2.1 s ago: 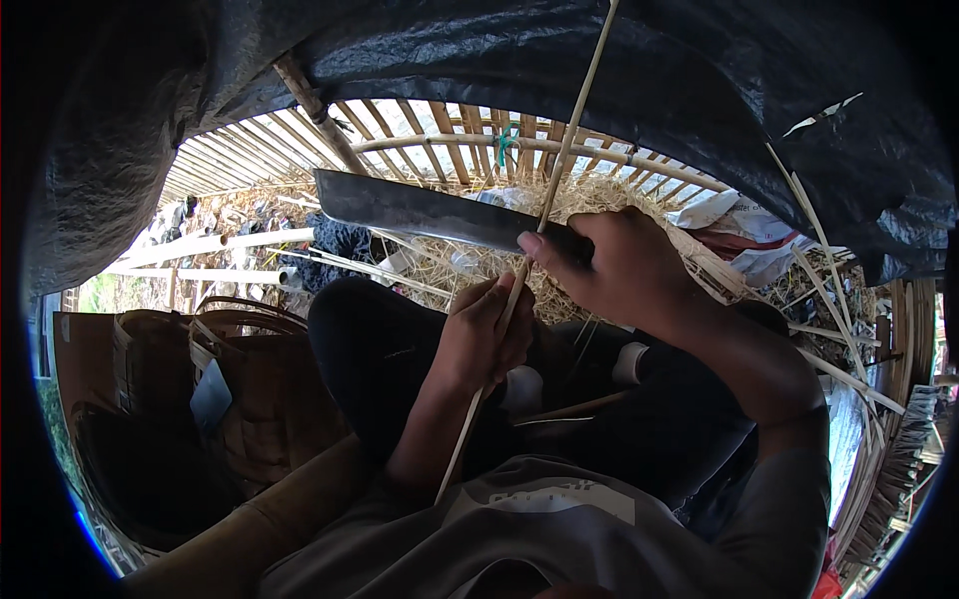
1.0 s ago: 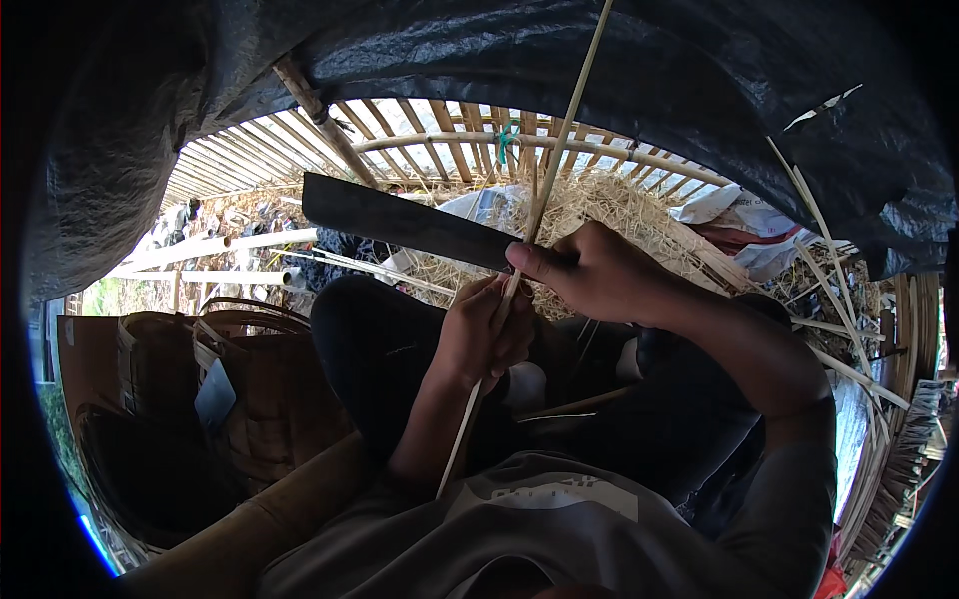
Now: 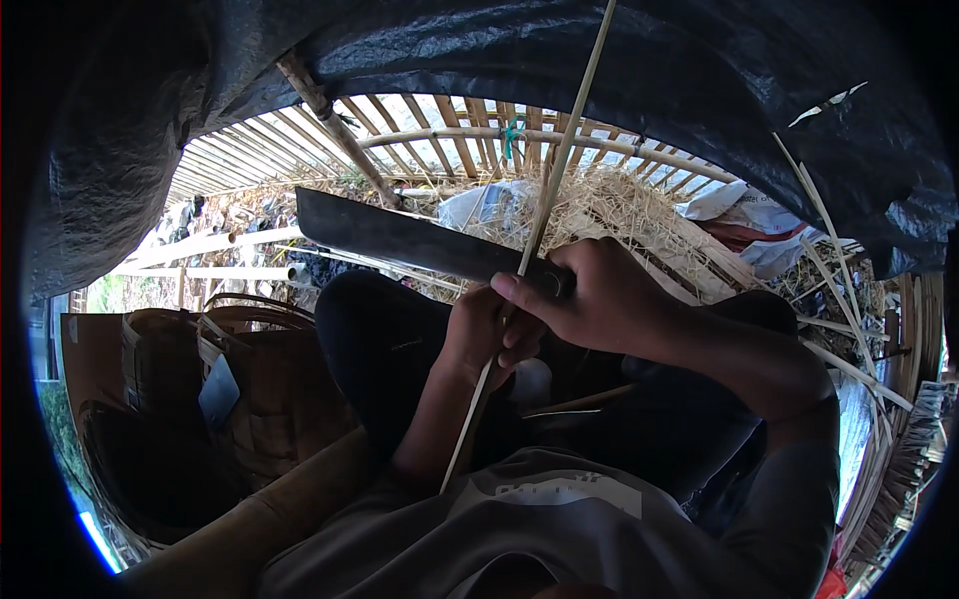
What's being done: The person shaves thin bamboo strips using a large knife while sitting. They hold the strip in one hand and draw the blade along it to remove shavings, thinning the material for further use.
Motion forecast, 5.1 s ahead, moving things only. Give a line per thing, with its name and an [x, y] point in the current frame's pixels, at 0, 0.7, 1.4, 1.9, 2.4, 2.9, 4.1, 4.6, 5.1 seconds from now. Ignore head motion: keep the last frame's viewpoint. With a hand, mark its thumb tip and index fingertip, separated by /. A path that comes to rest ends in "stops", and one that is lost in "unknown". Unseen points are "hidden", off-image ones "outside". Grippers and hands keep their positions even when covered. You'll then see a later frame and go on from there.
large dark-bladed knife: [454, 252] [443, 274] [453, 359] [445, 424] [494, 320] [572, 286] [553, 278] [560, 277] [601, 235]
long thin bamboo strip: [527, 258] [522, 264] [518, 321] [504, 372] [530, 351] [584, 328] [576, 318] stops
left hand: [503, 267]/[526, 293] [495, 274]/[513, 313] [481, 412]/[481, 439] [462, 466]/[459, 486] [511, 389]/[524, 401] [580, 333]/[594, 344] [571, 311]/[586, 334] [574, 309]/[587, 328] [577, 307]/[590, 332]
right hand: [511, 297]/[546, 290] [505, 291]/[527, 303] [498, 371]/[528, 375] [486, 424]/[508, 420] [537, 319]/[559, 343] [605, 280]/[620, 299] [584, 272]/[614, 293] [621, 316]/[636, 297] [650, 279]/[664, 272]

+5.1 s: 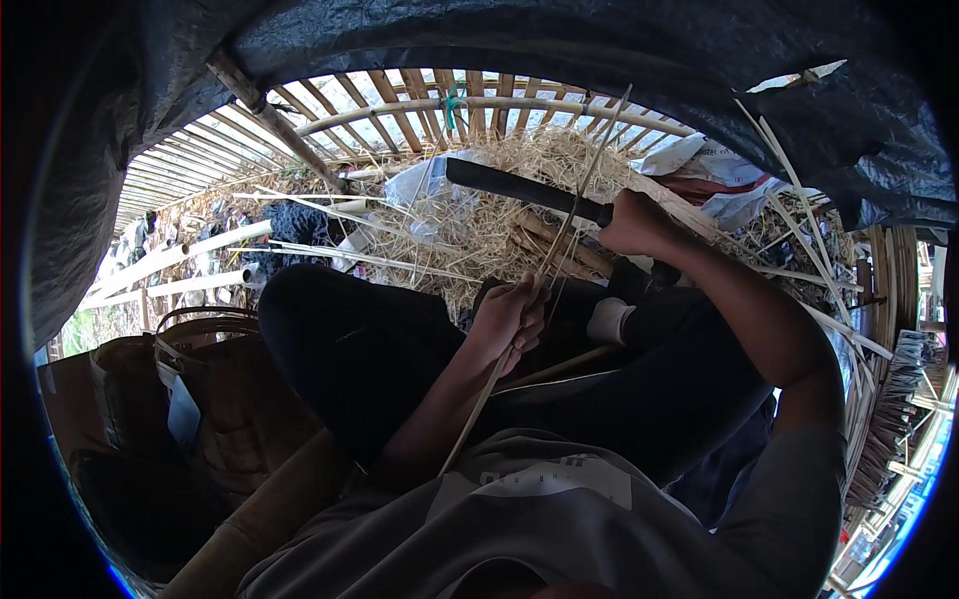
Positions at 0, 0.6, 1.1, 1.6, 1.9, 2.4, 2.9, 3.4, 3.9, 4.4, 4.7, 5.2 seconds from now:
large dark-bladed knife: [551, 198] [518, 248] [520, 235] [517, 251] [496, 257] [523, 238] [523, 265] [522, 234] [523, 241] stops
right hand: [609, 240]/[622, 231] [603, 272]/[614, 265] [590, 294]/[602, 294] [596, 302]/[596, 294] [569, 298]/[576, 286] [577, 266]/[586, 256] [579, 267]/[591, 263] [581, 253]/[588, 249] [549, 289]/[578, 249] [559, 301]/[582, 271] [559, 309]/[581, 267] [548, 297]/[575, 260]

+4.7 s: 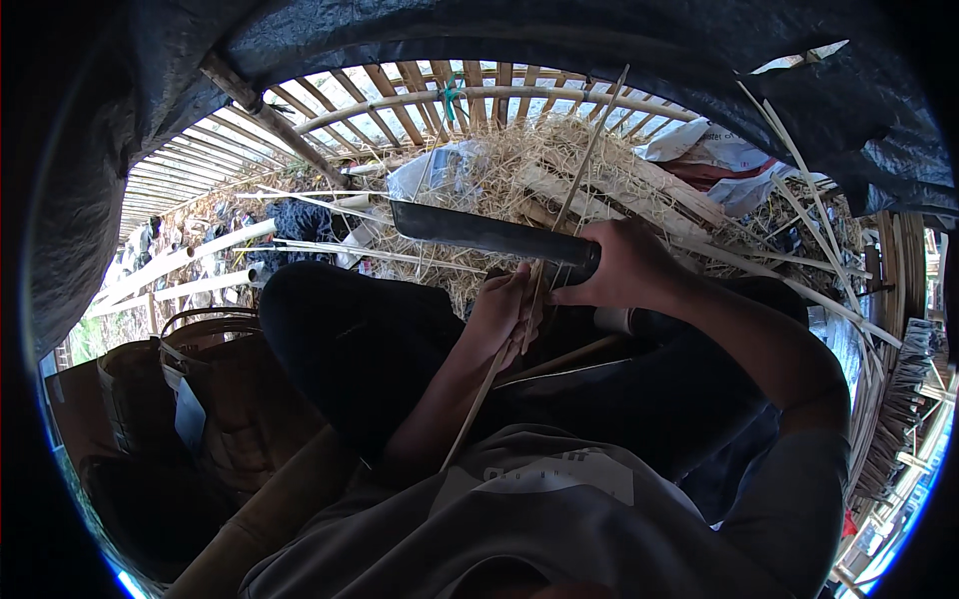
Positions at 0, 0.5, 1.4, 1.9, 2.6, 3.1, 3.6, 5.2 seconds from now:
large dark-bladed knife: [518, 240] [522, 234] [508, 236] [534, 137] [564, 161] [552, 175] [558, 169] [547, 185]
right hand: [562, 300]/[584, 256] [550, 287]/[578, 249] [554, 241]/[587, 277] [589, 163]/[615, 225] [598, 185]/[630, 216] [588, 188]/[625, 220] [584, 193]/[618, 222] [583, 203]/[617, 240]

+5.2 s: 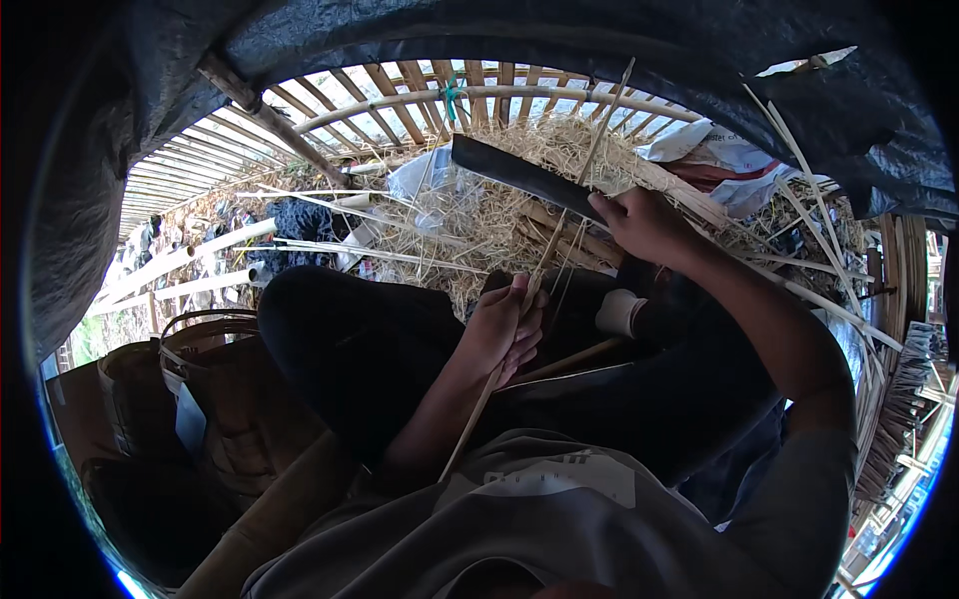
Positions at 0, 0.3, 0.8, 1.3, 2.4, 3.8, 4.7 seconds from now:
large dark-bladed knife: [550, 187] [511, 244] [509, 254] [507, 244] [498, 255] [537, 194] [562, 166]
right hand: [587, 207]/[620, 244] [557, 264]/[598, 283] [550, 266]/[585, 281] [559, 281]/[579, 275] [543, 251]/[587, 274] [590, 221]/[598, 207] [604, 189]/[645, 226]

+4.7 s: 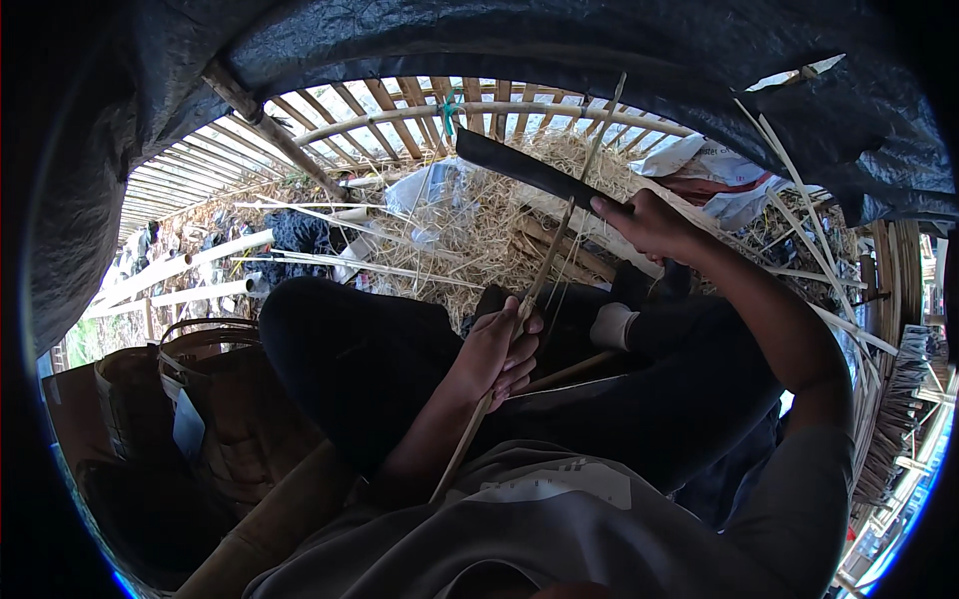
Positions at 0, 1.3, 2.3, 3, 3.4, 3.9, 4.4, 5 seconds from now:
large dark-bladed knife: [554, 183] [533, 195] [524, 222] [500, 269] [498, 277] [515, 267] [523, 176] [525, 214]
right hand: [595, 205]/[635, 240] [574, 216]/[614, 248] [570, 240]/[604, 265] [544, 279]/[583, 300] [535, 306]/[577, 259] [538, 287]/[582, 269] [606, 220]/[604, 191] [595, 255]/[615, 249]

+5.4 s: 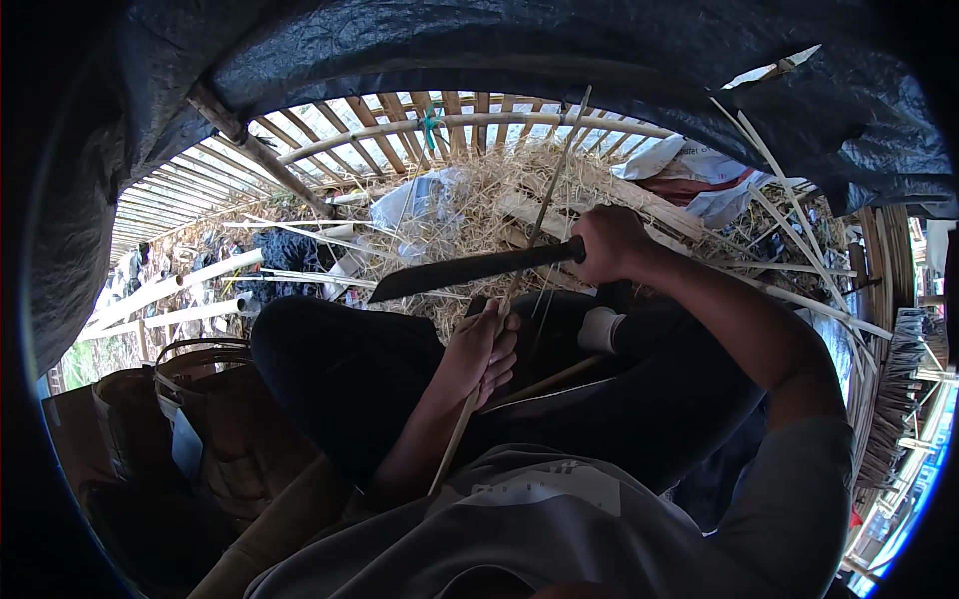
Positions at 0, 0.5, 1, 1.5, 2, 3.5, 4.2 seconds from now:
large dark-bladed knife: [502, 262] [501, 266] [492, 260] [566, 163] [548, 185] [644, 141] [536, 110]
long thin bamboo strip: [506, 299] [518, 302] [510, 303] [518, 300] [513, 302] [510, 306] [393, 312]
left hand: [495, 300]/[515, 327] [504, 302]/[518, 336] [491, 310]/[509, 343] [496, 312]/[514, 346] [493, 312]/[513, 345] [499, 313]/[508, 345] [442, 230]/[447, 248]
right hand: [585, 259]/[594, 251] [591, 265]/[596, 260] [587, 259]/[597, 251] [632, 202]/[638, 198] [622, 222]/[632, 218] [688, 189]/[694, 192] [573, 198]/[593, 200]

